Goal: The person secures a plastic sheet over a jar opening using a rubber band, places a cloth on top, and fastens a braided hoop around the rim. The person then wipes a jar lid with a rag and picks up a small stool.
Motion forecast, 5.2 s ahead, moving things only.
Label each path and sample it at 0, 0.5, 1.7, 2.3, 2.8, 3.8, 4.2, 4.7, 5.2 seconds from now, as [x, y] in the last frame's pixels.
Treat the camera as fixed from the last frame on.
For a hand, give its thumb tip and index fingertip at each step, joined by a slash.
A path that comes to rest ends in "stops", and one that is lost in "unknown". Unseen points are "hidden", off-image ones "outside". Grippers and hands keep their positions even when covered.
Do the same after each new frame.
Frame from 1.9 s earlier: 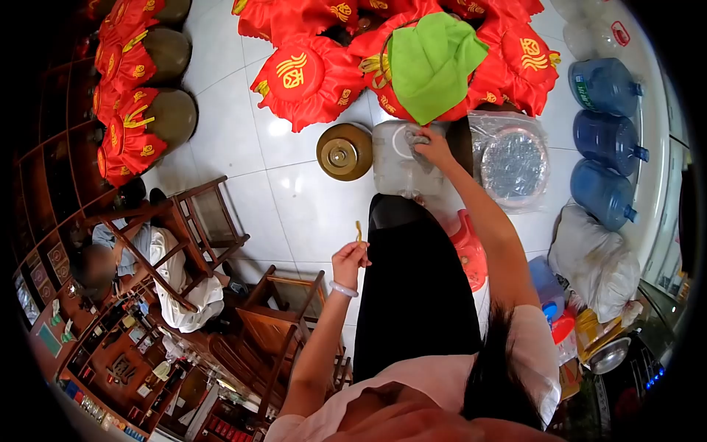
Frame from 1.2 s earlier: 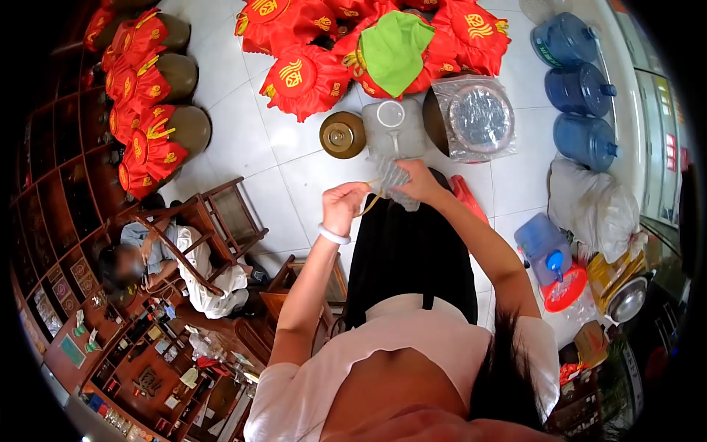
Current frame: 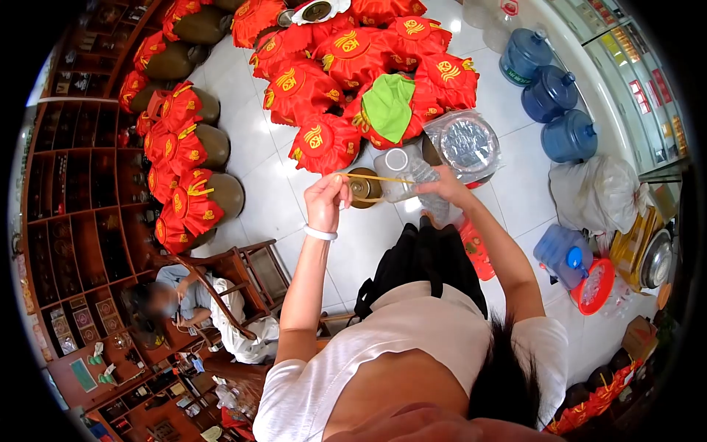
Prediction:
yellow rubber band: [373, 186] [374, 196] hidden [352, 182] [355, 209] [355, 274] [377, 265] [426, 279] [425, 269]
grey striped rag: [423, 183] [403, 182] [398, 197] [416, 198] [412, 204] [476, 238] [438, 208] [396, 161] [388, 159]
left hand: [339, 177]/[349, 178] [366, 200]/[370, 207] [361, 205]/[359, 178] [304, 180]/[309, 193] [311, 175]/[310, 190] [355, 262]/[356, 266] [389, 271]/[384, 277] [433, 276]/[431, 282] [435, 270]/[434, 273]
right hand: [417, 190]/[416, 183] [392, 203]/[405, 136] [381, 205]/[381, 188] [404, 197]/[403, 185] [394, 189]/[388, 180] [476, 222]/[475, 225] [428, 199]/[433, 195] [392, 168]/[387, 154] [389, 161]/[384, 147]

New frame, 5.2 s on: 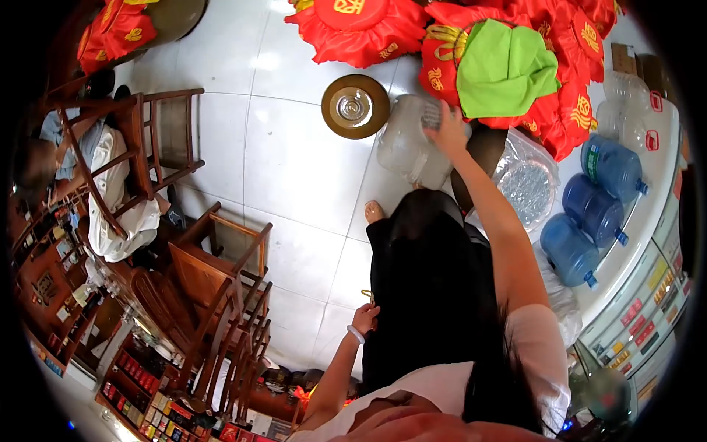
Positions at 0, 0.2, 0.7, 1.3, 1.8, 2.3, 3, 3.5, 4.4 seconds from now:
yellow rubber band: [368, 295] [371, 299] hidden hidden [469, 273] [496, 287] [513, 246] [533, 197] [528, 173]
left hand: [379, 306]/[376, 309] [381, 309]/[382, 315] [404, 360]/[398, 362] [360, 186]/[360, 194] [466, 272]/[454, 279] [510, 288]/[507, 287] [498, 239]/[500, 237] [510, 179]/[515, 176] [513, 151]/[517, 149]
right hand: [436, 129]/[447, 106] [441, 220]/[457, 198] [418, 340]/[419, 333] [385, 244]/[383, 239] [461, 267]/[471, 249] [503, 284]/[508, 271] [525, 255]/[532, 251] [553, 218]/[564, 207] [551, 195]/[554, 175]

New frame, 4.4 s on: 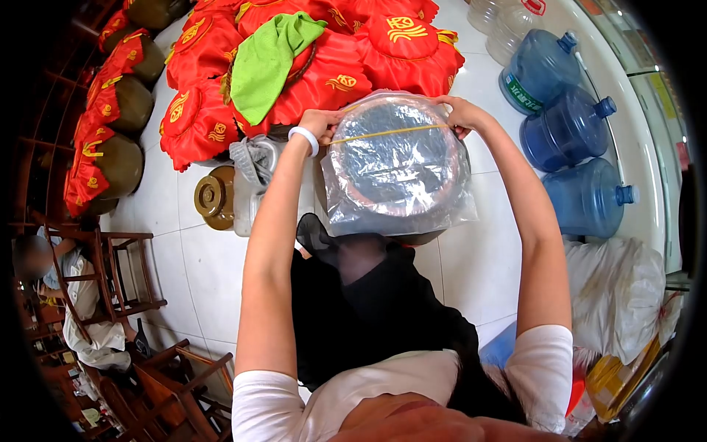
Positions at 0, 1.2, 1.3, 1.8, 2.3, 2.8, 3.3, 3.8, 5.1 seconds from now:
yellow rubber band: [389, 129] [402, 196] [405, 196] [406, 204] [402, 216] [390, 217] [366, 215] [353, 191] [364, 197]
left hand: [337, 118]/[347, 115] [358, 204]/[332, 159] [358, 204]/[333, 154] [359, 214]/[328, 160] [357, 221]/[328, 166] [355, 211]/[326, 164] [343, 201]/[328, 166] [331, 176]/[326, 169] [336, 177]/[331, 169]
right hand: [449, 127]/[434, 106] [462, 191]/[462, 171] [463, 194]/[462, 179] [456, 208]/[453, 211] [457, 202]/[453, 200] [434, 160]/[426, 152] [326, 126]/[326, 119] [325, 116]/[330, 111] [329, 107]/[332, 99]

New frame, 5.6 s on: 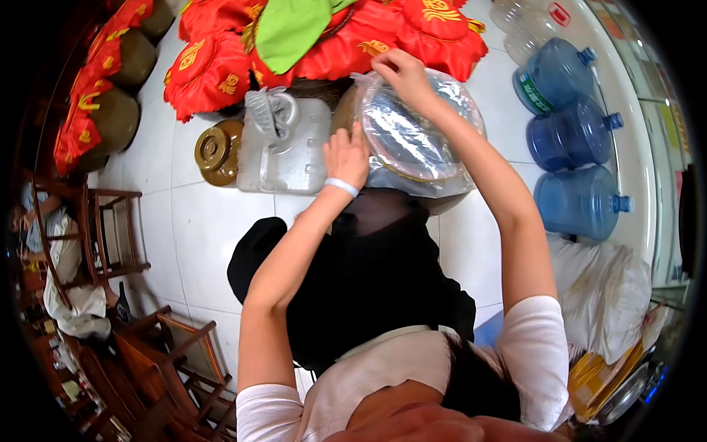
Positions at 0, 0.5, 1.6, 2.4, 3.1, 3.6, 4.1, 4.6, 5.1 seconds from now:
yellow rubber band: [392, 170] [427, 182] [419, 184] [420, 183] [422, 187] [442, 184] [455, 184] [480, 172] [485, 169]
left hand: [365, 143]/[361, 133] [379, 168]/[384, 162] [375, 178]/[392, 169] [384, 178]/[387, 172] [387, 178]/[388, 174] [401, 165]/[408, 161] [482, 151]/[487, 146] [487, 160]/[491, 158] [485, 159]/[490, 155]
right hand: [378, 66]/[379, 63] [465, 187]/[468, 182] [447, 204]/[450, 199] [455, 192]/[456, 186] [454, 198]/[457, 194] [463, 188]/[471, 183] [469, 187]/[479, 182] [478, 183]/[488, 176] [487, 176]/[499, 174]

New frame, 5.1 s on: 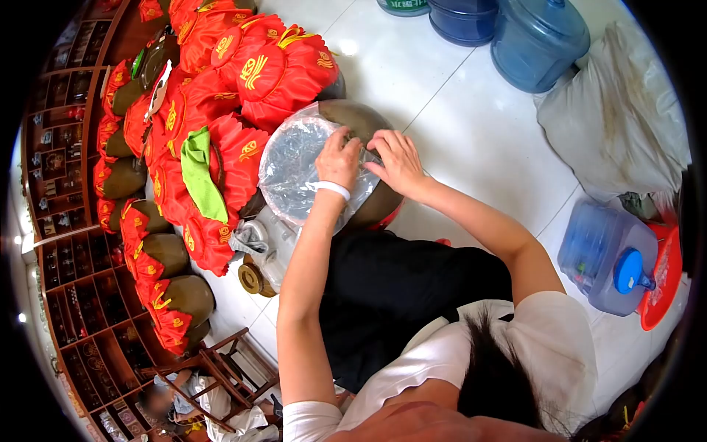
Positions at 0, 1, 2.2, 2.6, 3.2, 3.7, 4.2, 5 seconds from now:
yellow rubber band: [363, 158] [357, 142] [349, 129] [356, 142] [361, 141] [344, 137] [365, 112] [383, 144]
clear plastic sheet: [309, 169] [310, 169] [308, 169] [310, 170] [306, 164] [291, 174] [314, 168] [309, 171]
left hand: [358, 149]/[357, 142] [357, 146]/[352, 134] [356, 143]/[348, 134] [356, 142]/[348, 134] [359, 139]/[351, 129] [343, 146]/[340, 135] [271, 216]/[274, 214] [275, 213]/[278, 212]
right hand: [371, 161]/[375, 150] [344, 129]/[355, 138] [333, 114]/[346, 122] [308, 107]/[323, 102] [308, 100]/[316, 98] [343, 131]/[349, 137] [344, 104]/[353, 83] [345, 128]/[347, 120]

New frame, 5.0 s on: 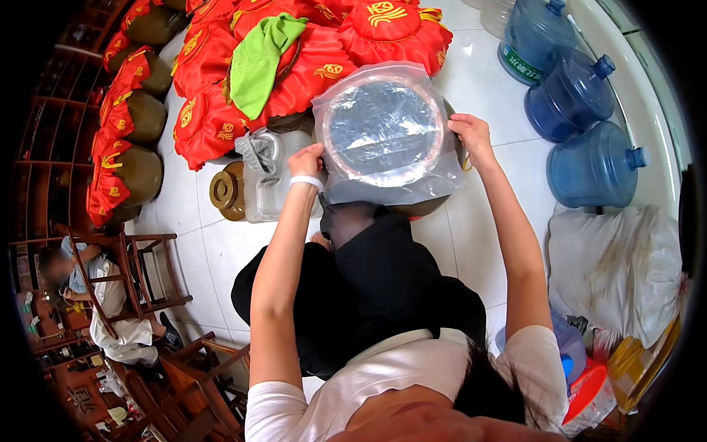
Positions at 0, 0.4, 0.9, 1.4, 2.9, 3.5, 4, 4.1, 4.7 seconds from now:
yellow rubber band: [465, 160] [480, 124] [393, 123] [370, 104] [400, 175] [396, 190] [365, 192] [357, 191] [345, 177]
left hand: [320, 144]/[322, 145] [329, 130]/[318, 119] [352, 124]/[355, 116] [313, 98]/[319, 94] [350, 194]/[321, 153] [350, 196]/[325, 155] [330, 172]/[322, 152] [320, 160]/[321, 150] [323, 155]/[318, 161]
right hand: [448, 124]/[450, 119] [479, 105]/[471, 104] [433, 116]/[421, 105] [436, 82]/[419, 54] [453, 161]/[460, 158] [448, 171]/[443, 171] [410, 127]/[411, 122] [357, 106]/[361, 100] [319, 102]/[325, 94]

